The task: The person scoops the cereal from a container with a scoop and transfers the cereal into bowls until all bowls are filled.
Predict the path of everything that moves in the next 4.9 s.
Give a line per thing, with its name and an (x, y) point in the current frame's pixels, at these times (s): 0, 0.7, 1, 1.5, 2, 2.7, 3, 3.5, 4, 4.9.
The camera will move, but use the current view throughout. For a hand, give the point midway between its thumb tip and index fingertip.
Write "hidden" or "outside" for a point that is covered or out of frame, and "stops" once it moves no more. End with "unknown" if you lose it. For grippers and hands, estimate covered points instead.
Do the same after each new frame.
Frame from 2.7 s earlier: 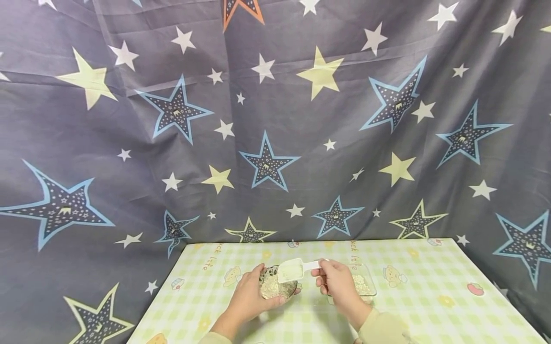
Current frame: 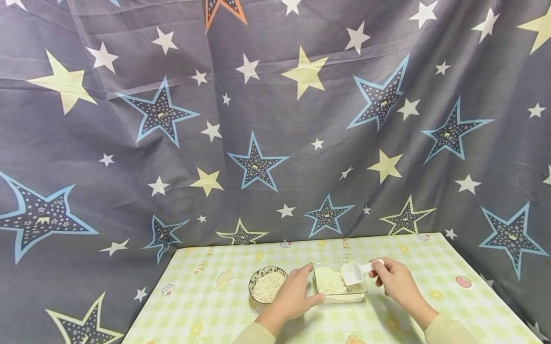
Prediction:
white plastic scoop: (358, 271) (344, 280) (345, 280) (362, 266) (336, 264) (288, 278) (280, 276) (277, 276) (280, 275) (351, 263)
left hand: (310, 277) (311, 276) (311, 276) (300, 274) (265, 277) (260, 280) (260, 280) (261, 278) (261, 280) (275, 277)
right hand: (363, 261) (351, 276) (353, 274) (374, 269) (350, 262) (299, 269) (285, 269) (278, 276) (282, 278) (356, 255)

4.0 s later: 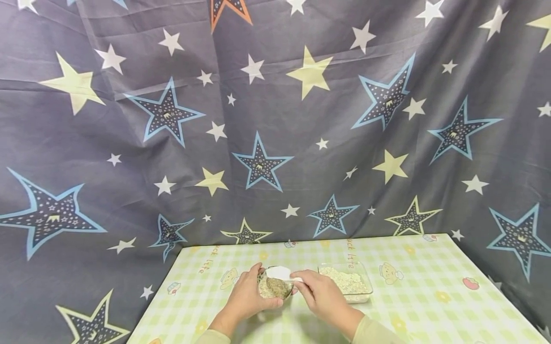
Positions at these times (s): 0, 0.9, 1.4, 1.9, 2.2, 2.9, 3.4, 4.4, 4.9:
white plastic scoop: (284, 274) (356, 264) (359, 273) (353, 274) (352, 276) (355, 275) (359, 267) (312, 269) (300, 272)
left hand: (265, 279) (279, 276) (313, 281) (318, 276) (318, 274) (318, 274) (316, 274) (265, 279) (265, 280)
right hand: (287, 277) (361, 256) (364, 263) (360, 266) (358, 268) (367, 269) (372, 271) (324, 265) (309, 265)

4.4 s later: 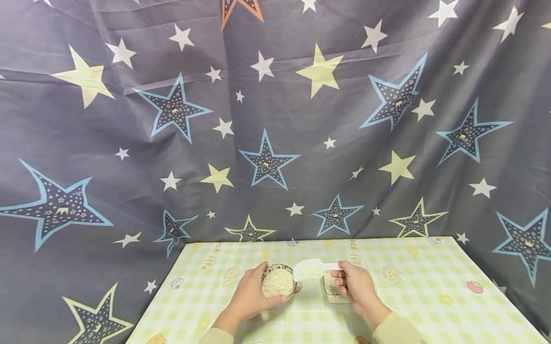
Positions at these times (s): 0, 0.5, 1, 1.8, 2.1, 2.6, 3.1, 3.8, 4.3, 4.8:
white plastic scoop: (317, 269) (305, 271) (297, 274) (302, 265) (297, 266) (293, 268) (314, 256) (368, 269) (367, 271) (365, 273)
left hand: (269, 277) (269, 278) (269, 279) (269, 277) (269, 278) (269, 278) (269, 277) (304, 274) (321, 275) (323, 273)
right hand: (328, 265) (314, 264) (304, 264) (301, 261) (298, 267) (294, 269) (324, 251) (375, 258) (369, 260) (360, 260)

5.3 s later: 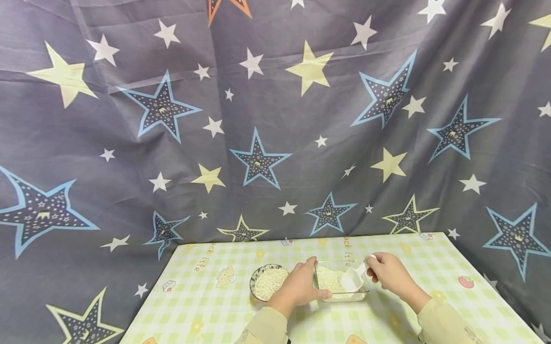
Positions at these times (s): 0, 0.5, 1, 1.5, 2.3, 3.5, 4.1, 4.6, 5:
white plastic scoop: (356, 275) (352, 279) (355, 278) (355, 266) (332, 262) (275, 271) stops
left hand: (315, 273) (316, 273) (315, 274) (314, 273) (264, 276) (259, 277) stops
right hand: (358, 263) (359, 272) (364, 274) (367, 269) (347, 260) (281, 263) stops

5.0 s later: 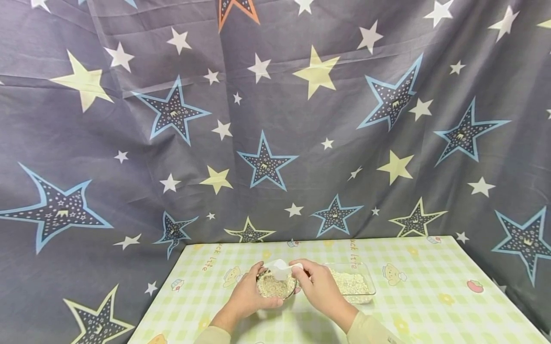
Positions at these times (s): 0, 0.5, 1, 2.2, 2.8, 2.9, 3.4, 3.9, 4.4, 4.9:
white plastic scoop: (283, 269) (302, 260) (365, 258) (355, 274) (354, 276) (352, 278) (350, 280) (367, 268) (362, 267) (342, 264)
left hand: (265, 278) (270, 276) (296, 270) (319, 276) (319, 276) (319, 276) (319, 276) (319, 276) (309, 272) (273, 275)
right hand: (284, 265) (311, 252) (374, 253) (363, 267) (361, 270) (361, 271) (359, 274) (380, 267) (377, 266) (358, 260)

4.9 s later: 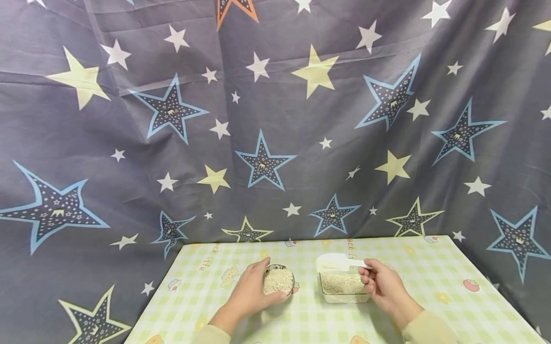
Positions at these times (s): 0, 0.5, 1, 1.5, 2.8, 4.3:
white plastic scoop: (340, 263) (307, 267) (295, 276) (290, 277) (286, 270) (360, 281)
left hand: (272, 274) (261, 281) (261, 280) (261, 280) (261, 281) (255, 304)
right hand: (356, 260) (320, 259) (305, 266) (297, 264) (286, 276) (365, 272)

